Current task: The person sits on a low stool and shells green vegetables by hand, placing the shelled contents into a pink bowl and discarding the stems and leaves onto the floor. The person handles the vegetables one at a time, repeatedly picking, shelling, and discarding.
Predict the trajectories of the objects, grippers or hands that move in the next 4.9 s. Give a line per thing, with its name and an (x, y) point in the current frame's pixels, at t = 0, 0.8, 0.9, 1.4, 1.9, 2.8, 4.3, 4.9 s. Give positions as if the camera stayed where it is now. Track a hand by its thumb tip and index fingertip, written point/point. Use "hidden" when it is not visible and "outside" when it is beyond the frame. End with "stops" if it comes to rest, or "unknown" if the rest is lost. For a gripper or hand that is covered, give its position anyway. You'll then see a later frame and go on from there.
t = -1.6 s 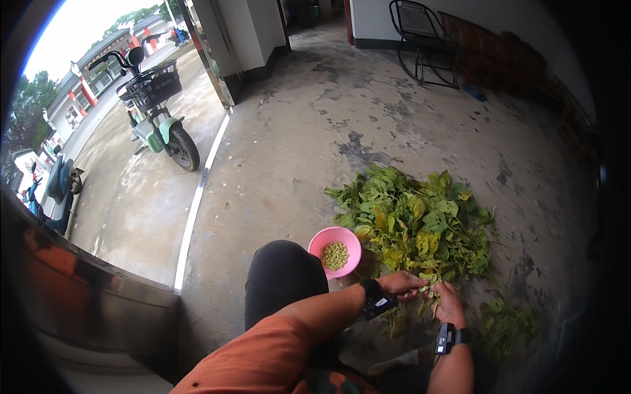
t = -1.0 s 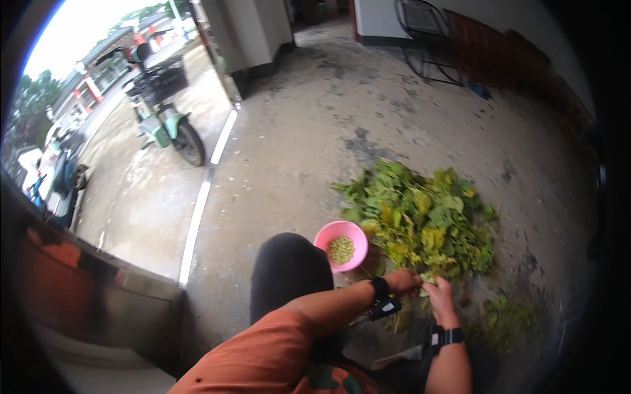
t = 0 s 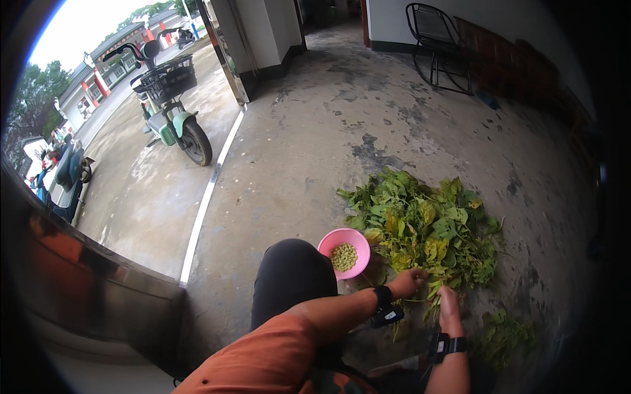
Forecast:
cluster of green bean pods: (434, 289) (431, 291) (431, 291) (432, 288) (435, 289) (426, 286) (429, 272) (435, 286)
left hand: (422, 281)/(426, 277) (424, 289)/(421, 285) (424, 290)/(420, 287) (427, 295)/(420, 295) (430, 280)/(429, 292) (419, 284)/(414, 294) (362, 228)/(365, 229) (426, 283)/(427, 280)
right hand: (440, 288)/(436, 293) (431, 287)/(429, 290) (431, 288)/(429, 291) (430, 288)/(427, 290) (441, 284)/(435, 285) (420, 290)/(422, 294) (435, 273)/(430, 277) (442, 278)/(436, 283)

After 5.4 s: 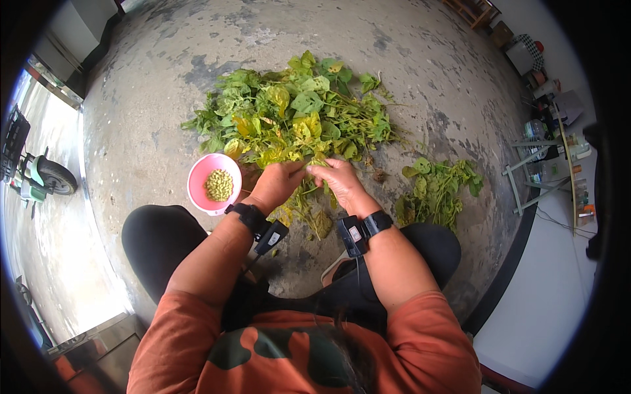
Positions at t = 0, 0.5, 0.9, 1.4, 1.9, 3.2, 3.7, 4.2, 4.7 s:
left hand: (304, 174)/(303, 170) (310, 182)/(307, 179) (309, 174)/(309, 182) (302, 167)/(302, 177) (301, 173)/(301, 180) (312, 177)/(310, 176) (312, 172)/(309, 170) (307, 175)/(303, 179) (313, 173)/(308, 179)
right hand: (310, 167)/(310, 171) (311, 170)/(311, 172) (315, 170)/(315, 172) (308, 173)/(310, 174) (306, 177)/(306, 172) (316, 177)/(316, 177) (336, 146)/(312, 151) (318, 160)/(310, 165) (321, 167)/(322, 171)

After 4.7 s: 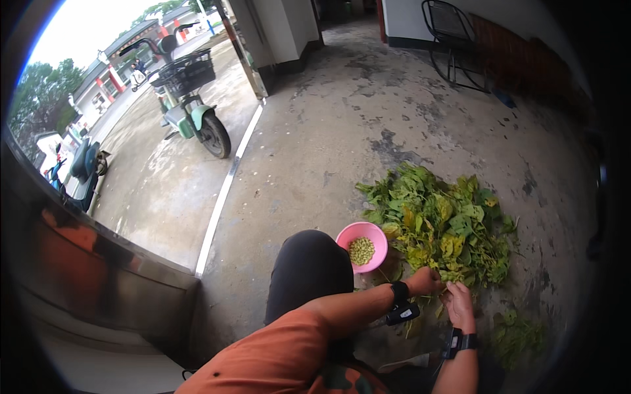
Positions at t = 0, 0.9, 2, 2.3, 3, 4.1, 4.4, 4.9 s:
cluster of green bean pods: (446, 282) (446, 281) (446, 285) (437, 285) (435, 284) (442, 295) (442, 294) (449, 289)
left hand: (443, 283)/(436, 285) (440, 288)/(435, 285) (439, 282)/(433, 294) (430, 282)/(424, 293) (427, 284)/(421, 292) (435, 291)/(428, 287) (438, 292)/(429, 290) (443, 279)/(442, 292)
right hand: (451, 282)/(450, 285) (451, 284)/(446, 283) (446, 285)/(443, 287) (436, 289)/(436, 293) (435, 286)/(435, 289) (441, 285)/(438, 288) (442, 284)/(438, 290) (453, 281)/(448, 287)

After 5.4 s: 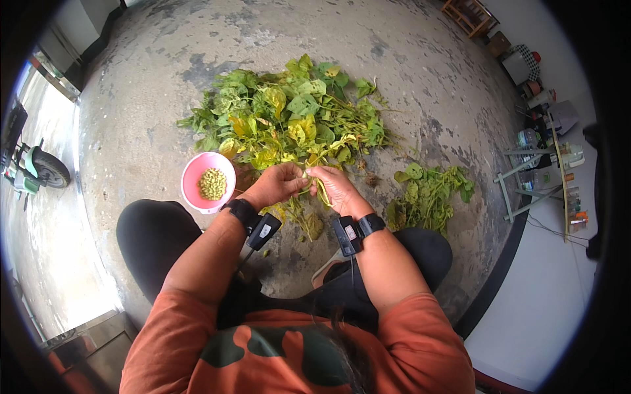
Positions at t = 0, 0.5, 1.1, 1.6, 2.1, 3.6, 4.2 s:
cluster of green bean pods: (315, 182) (312, 181) (311, 170) (312, 167) (306, 173) stops
left hand: (306, 178)/(303, 181) (301, 177)/(302, 178) (287, 170)/(293, 179) (312, 182)/(310, 186) (300, 183)/(294, 181) (295, 173)/(297, 183) (301, 180)/(298, 185)
right hand: (311, 169)/(307, 174) (305, 169)/(302, 175) (319, 160)/(316, 166) (323, 156)/(306, 157) (305, 172)/(302, 176) stops

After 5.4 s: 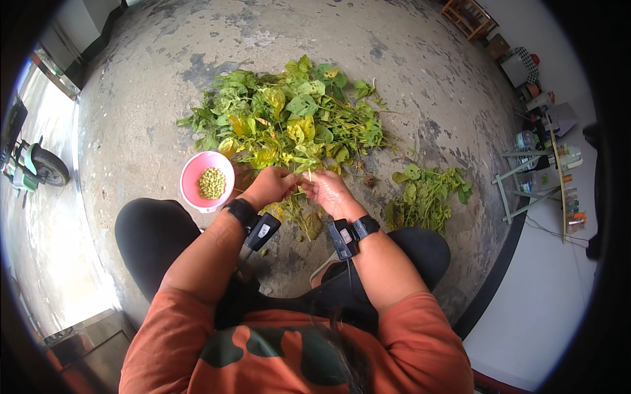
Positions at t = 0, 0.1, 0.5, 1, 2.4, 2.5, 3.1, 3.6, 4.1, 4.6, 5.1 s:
cluster of green bean pods: (306, 170) (306, 168) (323, 161) (315, 167) (378, 186) (412, 184) hidden hidden hidden hidden hidden
left hand: (300, 176)/(295, 188) (294, 175)/(294, 186) (222, 155)/(220, 152) (300, 177)/(303, 177) (261, 140)/(262, 140) (261, 140)/(262, 140) (275, 156)/(277, 158) (282, 169)/(282, 173) (286, 191)/(284, 194) (282, 190)/(281, 193) (280, 190)/(280, 192)
right hand: (307, 173)/(307, 173) (309, 171)/(308, 170) (326, 158)/(325, 167) (323, 160)/(319, 169) (386, 173)/(381, 173) (417, 179)/(414, 180) (307, 215)/(313, 213) (327, 199)/(328, 204) (411, 212)/(417, 210) stops

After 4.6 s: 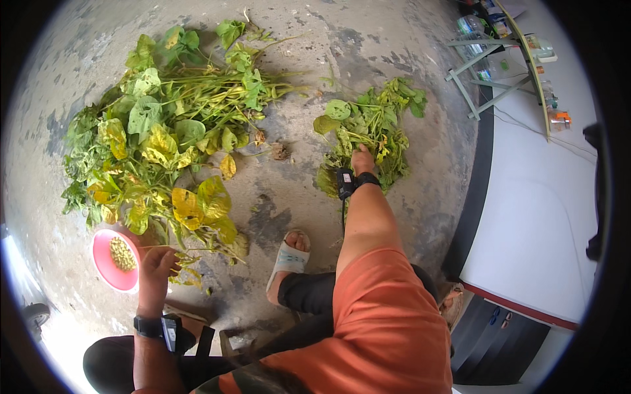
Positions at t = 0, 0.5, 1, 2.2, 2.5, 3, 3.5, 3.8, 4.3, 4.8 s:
small bunch of stripped bean stems: (369, 134) (369, 133) (370, 135) (368, 128) (370, 128) (370, 129) (366, 122) (364, 121) (366, 145) (366, 152)
left hand: (170, 253)/(173, 253) (169, 253)/(172, 252) (170, 249)/(174, 250) (167, 251)/(171, 252) (168, 252)/(172, 253) (167, 253)/(171, 253) (169, 254)/(172, 255) (173, 255)/(176, 255) (171, 250)/(172, 247) (126, 257)/(123, 248)
right hand: (356, 151)/(359, 148) (359, 153)/(360, 151) (358, 154)/(359, 146) (354, 131)/(355, 130) (352, 127)/(354, 129) (355, 129)/(358, 128) (343, 123)/(355, 117) (342, 120)/(347, 117) (369, 119)/(370, 126) (230, 230)/(236, 215)

